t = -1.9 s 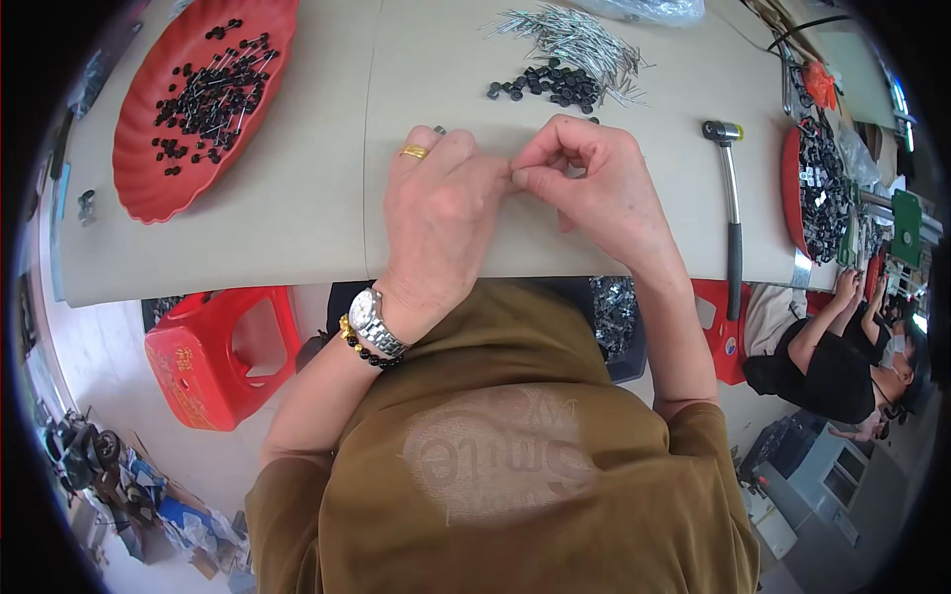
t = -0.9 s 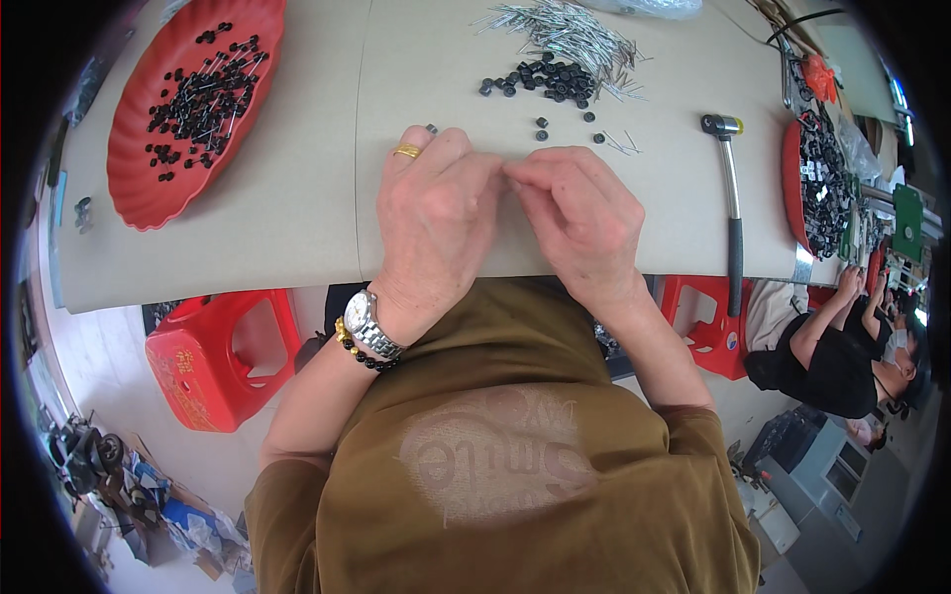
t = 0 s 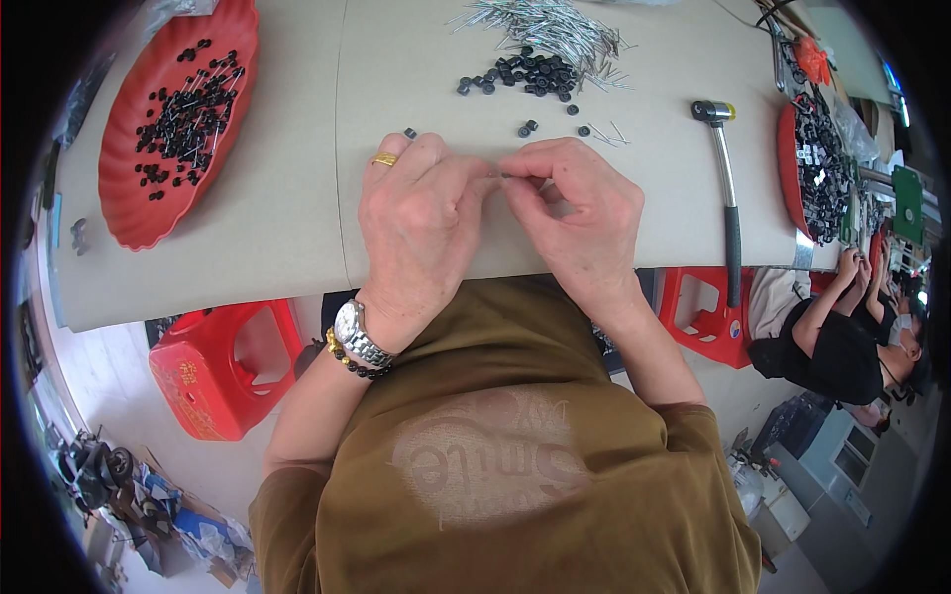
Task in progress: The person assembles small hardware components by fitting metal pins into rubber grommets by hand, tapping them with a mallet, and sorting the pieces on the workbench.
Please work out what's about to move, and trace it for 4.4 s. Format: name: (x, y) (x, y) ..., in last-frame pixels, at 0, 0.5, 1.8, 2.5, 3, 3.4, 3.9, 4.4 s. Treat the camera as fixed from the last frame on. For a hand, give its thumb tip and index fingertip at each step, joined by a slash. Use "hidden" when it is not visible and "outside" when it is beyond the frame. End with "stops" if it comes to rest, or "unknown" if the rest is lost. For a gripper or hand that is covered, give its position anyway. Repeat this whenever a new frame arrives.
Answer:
metal pin with black grommet: (498, 174) hidden hidden hidden hidden hidden (482, 173) (460, 154)
left hand: (472, 183)/(478, 178) (462, 178)/(476, 172) (465, 181)/(472, 177) (464, 178)/(471, 175) (464, 180)/(473, 175) (457, 178)/(473, 172) (467, 179)/(472, 174) (447, 161)/(450, 152)
right hand: (514, 175)/(517, 166) (512, 188)/(504, 173) (508, 178)/(497, 163) (498, 177)/(496, 169) (504, 182)/(493, 171) (507, 212)/(491, 168) (613, 142)/(621, 96) (721, 157)/(732, 127)

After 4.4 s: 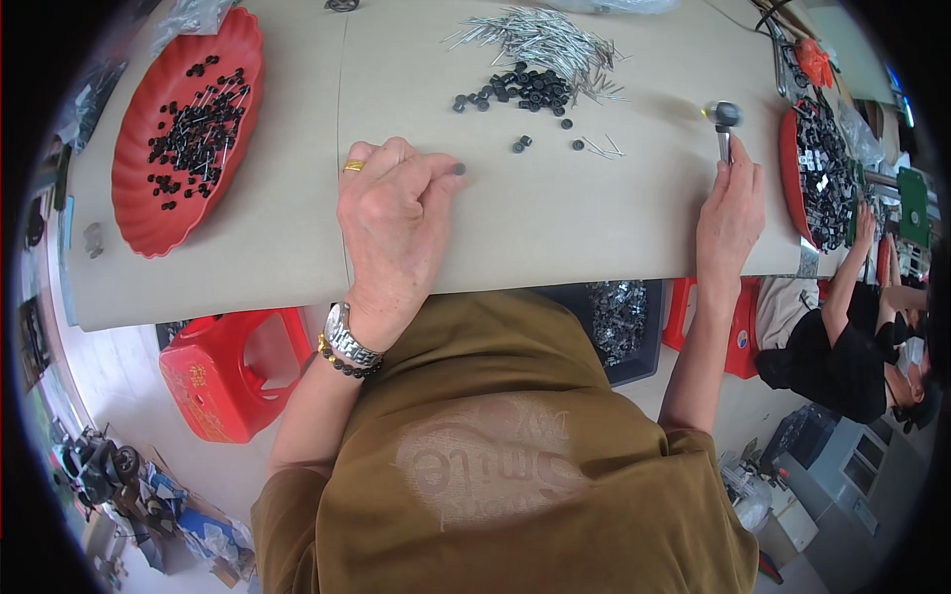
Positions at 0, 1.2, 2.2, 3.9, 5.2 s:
mallet with yellow and black head: (728, 186) (697, 172) (736, 199) stops
thin metal pin: hidden hidden (591, 149) (578, 154) (600, 120)
left hand: (445, 177)/(448, 168) (448, 179)/(452, 174) (646, 352)/(644, 329) unknown
right hand: (720, 165)/(731, 135) (678, 158)/(674, 96) (602, 168)/(614, 149) (592, 151)/(601, 150) (620, 141)/(613, 117)

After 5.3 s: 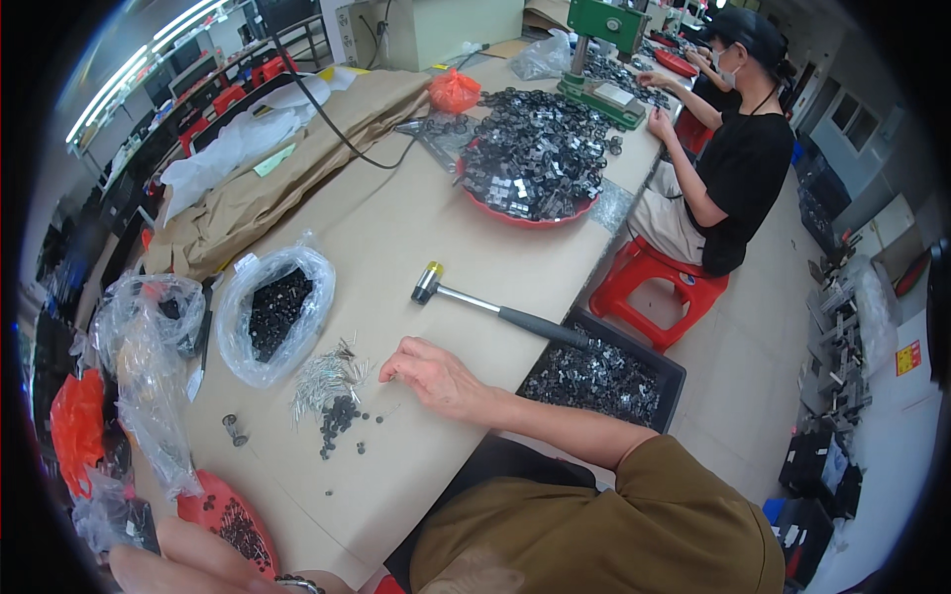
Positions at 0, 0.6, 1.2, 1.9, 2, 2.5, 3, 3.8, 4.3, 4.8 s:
thin metal pin: (382, 385) (356, 448) (348, 503) (355, 506) (358, 502) (365, 467) (367, 467) (375, 465) (376, 464) hidden
black rubber grommet: (360, 450) (360, 450) (360, 450) (361, 462) (361, 464) (362, 473) (363, 470) hidden hidden hidden
black rubber grommet: (361, 444) (361, 444) (361, 444) (361, 444) (361, 444) (361, 444) (361, 444) (372, 456) (362, 469) (360, 475)
right hand: (406, 375)/(385, 374) (371, 451)/(374, 432) (387, 431)/(380, 423) (377, 454)/(372, 455) (379, 458)/(374, 459) (390, 445)/(381, 443) (439, 345)/(422, 333) (387, 445)/(381, 442) (375, 459)/(371, 451) (377, 468)/(372, 458)

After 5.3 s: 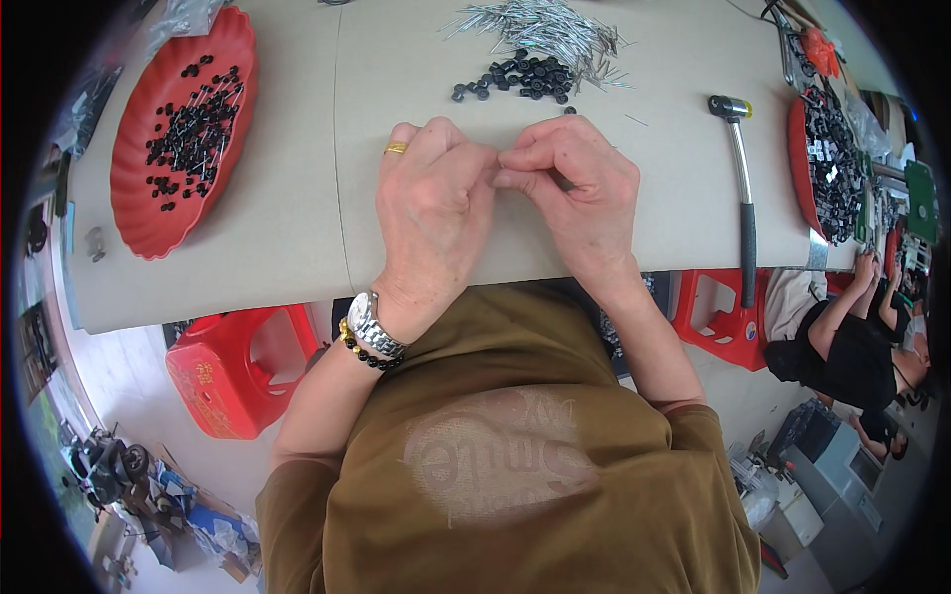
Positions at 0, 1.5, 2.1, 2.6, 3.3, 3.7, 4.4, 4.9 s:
mallet with yellow and black head: (743, 190) (708, 183) (589, 203) (593, 201) (740, 187) (736, 194) stops
thin metal pin: hidden (475, 166) (476, 164) (478, 163) (136, 166) hidden hidden hidden
black rubber grommet: (498, 165) (478, 163) (479, 162) (480, 161) (136, 164) hidden hidden hidden
thin metal pin: hidden (600, 137) (600, 137) (600, 137) (600, 137) (604, 138) (613, 144) (493, 142)
left hand: (479, 170)/(489, 168) (463, 173)/(467, 171) (461, 172)/(467, 168) (463, 170)/(468, 168) (142, 156)/(132, 165) (268, 133)/(248, 108) (458, 167)/(458, 157) (444, 174)/(451, 137)
right hand: (500, 173)/(521, 163) (698, 178)/(704, 121) (604, 229)/(542, 141) (605, 229)/(550, 139) (731, 169)/(740, 131) (614, 157)/(631, 146) (644, 145)/(643, 137) (511, 142)/(513, 135)

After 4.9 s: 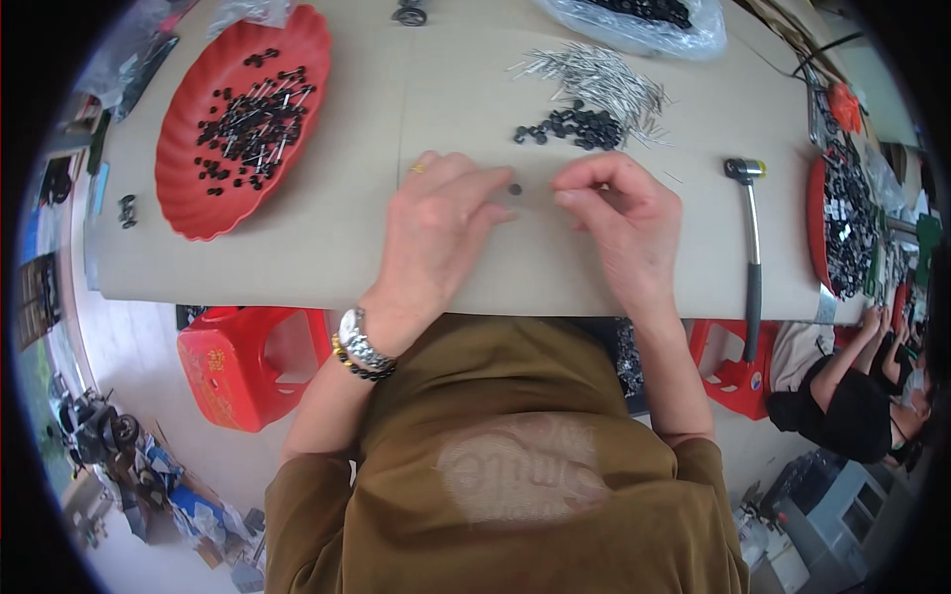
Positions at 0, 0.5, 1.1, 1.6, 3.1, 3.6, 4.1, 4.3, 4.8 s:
thin metal pin: (553, 190) hidden hidden (513, 178) (512, 160) (533, 180) (552, 200) (559, 207) hidden
left hand: (498, 210)/(509, 177) (475, 220)/(484, 195) (480, 218)/(489, 196) (501, 209)/(506, 186) (498, 171)/(497, 168) (505, 180)/(513, 183) (535, 203)/(535, 192) (532, 212)/(536, 208) (516, 214)/(515, 204)
right hand: (563, 188)/(566, 182) (535, 186)/(538, 180) (530, 194)/(534, 185) (556, 179)/(537, 153) (575, 192)/(567, 177) (575, 194)/(567, 175) (580, 198)/(586, 181) (569, 204)/(576, 194) (537, 215)/(544, 212)

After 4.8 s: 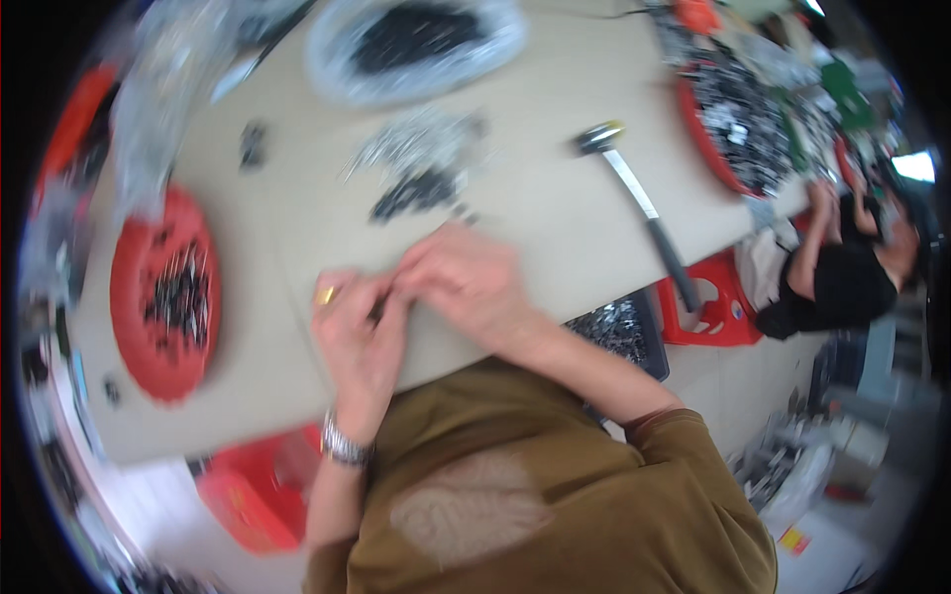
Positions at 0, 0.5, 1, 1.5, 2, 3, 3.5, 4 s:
mallet with yellow and black head: (643, 206) (643, 206) (643, 206) (643, 206) (643, 206) (643, 206) (649, 204) (472, 288)
left hand: (399, 292)/(393, 284) (374, 285)/(370, 277) (370, 287)/(367, 280) (370, 287)/(367, 279) (376, 289)/(371, 281) (377, 291)/(371, 287) (384, 282)/(379, 278) (385, 280)/(385, 278)
right hand: (409, 288)/(412, 284) (390, 288)/(410, 288) (388, 292)/(406, 290) (387, 292)/(407, 290) (389, 292)/(409, 290) (431, 287)/(418, 269) (629, 185)/(630, 157) (486, 293)/(424, 250)

